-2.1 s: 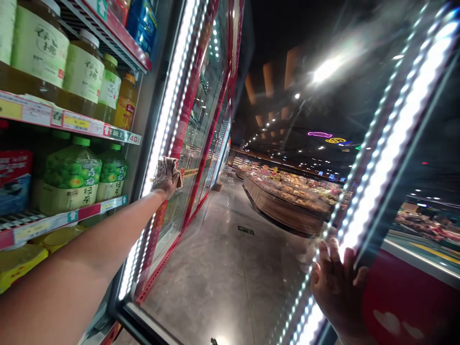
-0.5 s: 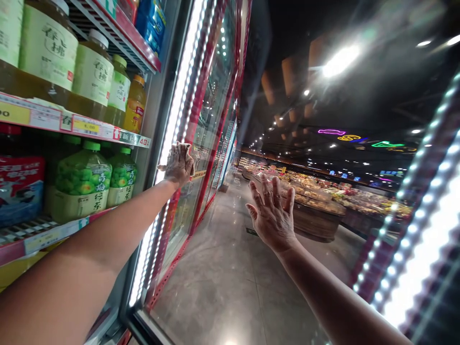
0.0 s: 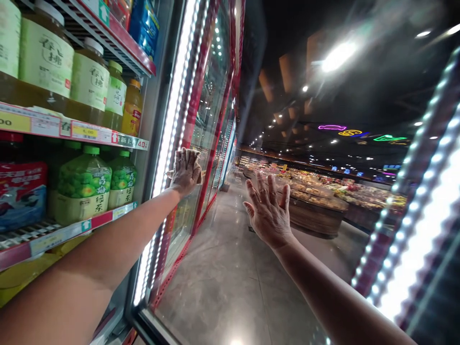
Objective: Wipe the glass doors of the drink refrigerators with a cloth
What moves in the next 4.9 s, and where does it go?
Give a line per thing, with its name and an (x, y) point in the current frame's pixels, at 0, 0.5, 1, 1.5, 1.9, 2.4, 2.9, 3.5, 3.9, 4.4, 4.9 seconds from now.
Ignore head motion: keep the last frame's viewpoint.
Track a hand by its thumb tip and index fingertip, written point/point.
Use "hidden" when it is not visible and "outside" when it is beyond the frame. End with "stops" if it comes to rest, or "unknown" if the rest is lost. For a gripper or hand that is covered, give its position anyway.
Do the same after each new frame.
beige cleaning cloth: (188, 165) (199, 170) (215, 174) (236, 175) (223, 181) (237, 182) (268, 197) (302, 201) (310, 200) (350, 197) (353, 185)
left hand: (197, 167)/(192, 152) (210, 174)/(208, 157) (222, 182)/(221, 162) (237, 191)/(208, 162) (219, 211)/(197, 173) (219, 212)/(198, 175) (220, 212)/(199, 174) (222, 209)/(201, 174) stops

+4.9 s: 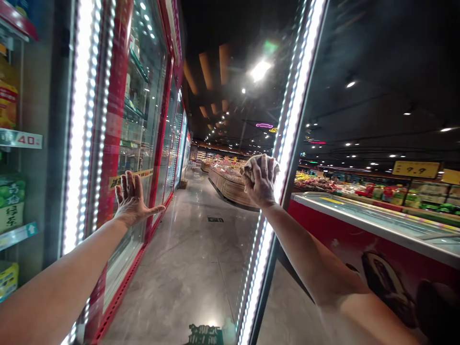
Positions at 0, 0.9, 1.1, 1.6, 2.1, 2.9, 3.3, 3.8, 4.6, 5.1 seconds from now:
beige cleaning cloth: (260, 169) (245, 170) (243, 172) (233, 163) (216, 162) (195, 166) (185, 167) (177, 164) (154, 160) (150, 155)
left hand: (165, 205)/(136, 174) (166, 206)/(143, 174) (166, 205)/(144, 175) (166, 205)/(137, 174) (165, 206)/(136, 175) (165, 206)/(140, 175) (165, 207)/(141, 175) (165, 207)/(140, 174) (162, 202)/(141, 174) (143, 200)/(102, 171)
right hand: (244, 178)/(250, 161) (232, 178)/(232, 162) (230, 179)/(227, 163) (218, 175)/(216, 158) (205, 174)/(199, 160) (189, 179)/(176, 167) (181, 178)/(167, 169) (168, 178)/(158, 167) (148, 174)/(133, 162) (141, 169)/(132, 156)

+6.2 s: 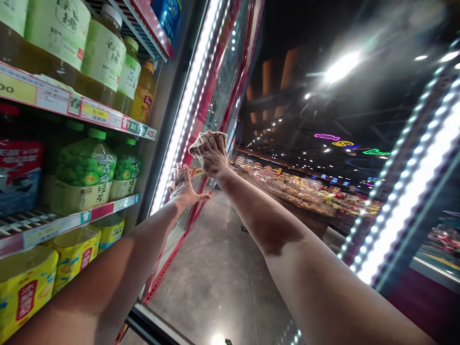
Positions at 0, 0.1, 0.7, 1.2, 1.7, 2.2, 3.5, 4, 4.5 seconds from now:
beige cleaning cloth: (208, 146) (201, 151) (197, 143) (208, 142) (225, 151) (238, 158) (285, 190) (311, 198) (327, 207)
right hand: (201, 155)/(196, 142) (197, 158)/(190, 149) (189, 151)/(183, 140) (200, 150)/(195, 136) (218, 159)/(214, 143) (231, 168)/(226, 152) (279, 204)/(268, 188) (302, 212)/(291, 197) (316, 220)/(307, 202)

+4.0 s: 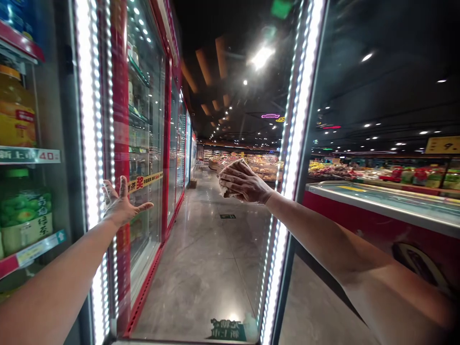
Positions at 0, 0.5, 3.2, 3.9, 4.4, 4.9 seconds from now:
beige cleaning cloth: (235, 177) (248, 181) (239, 166) (235, 148) (228, 147) (211, 151)
right hand: (232, 191)/(220, 181) (244, 193)/(233, 181) (235, 178)/(225, 168) (224, 160)/(219, 143) (216, 158)/(212, 141) (203, 165)/(195, 149)

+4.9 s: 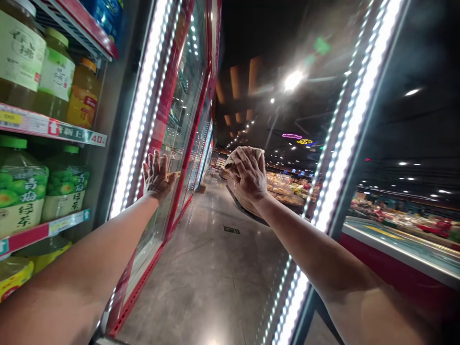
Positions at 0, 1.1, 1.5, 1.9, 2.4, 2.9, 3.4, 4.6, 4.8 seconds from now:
beige cleaning cloth: (244, 161) (222, 162) (219, 156) (209, 161) (204, 155) (198, 150) (186, 151) (164, 144) (152, 154)
left hand: (175, 172)/(165, 155) (174, 174)/(165, 157) (174, 175)/(163, 156) (174, 175)/(165, 156) (171, 174)/(163, 157) (168, 175)/(152, 157) (164, 175)/(148, 160) (162, 175)/(140, 164) (163, 173)/(140, 165)
right hand: (233, 173)/(229, 155) (212, 176)/(205, 160) (209, 170)/(202, 154) (200, 173)/(193, 158) (194, 168)/(188, 153) (187, 162)/(181, 148) (178, 163)/(170, 149) (153, 154)/(145, 146) (146, 165)/(139, 161)

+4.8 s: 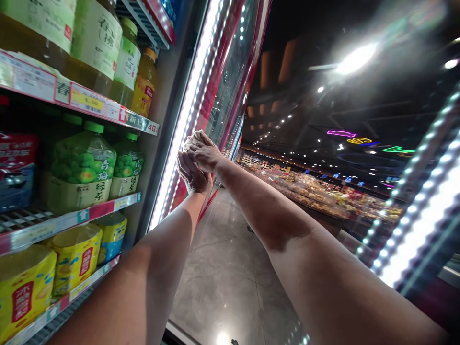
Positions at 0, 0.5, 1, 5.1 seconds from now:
beige cleaning cloth: (197, 145) (196, 143) (231, 134) (415, 199)
left hand: (206, 166)/(185, 155) (206, 166)/(185, 153) (205, 167)/(195, 150) (244, 165)/(207, 137)
right hand: (191, 155)/(184, 151) (189, 151)/(184, 147) (217, 148)/(214, 131) (392, 200)/(404, 188)

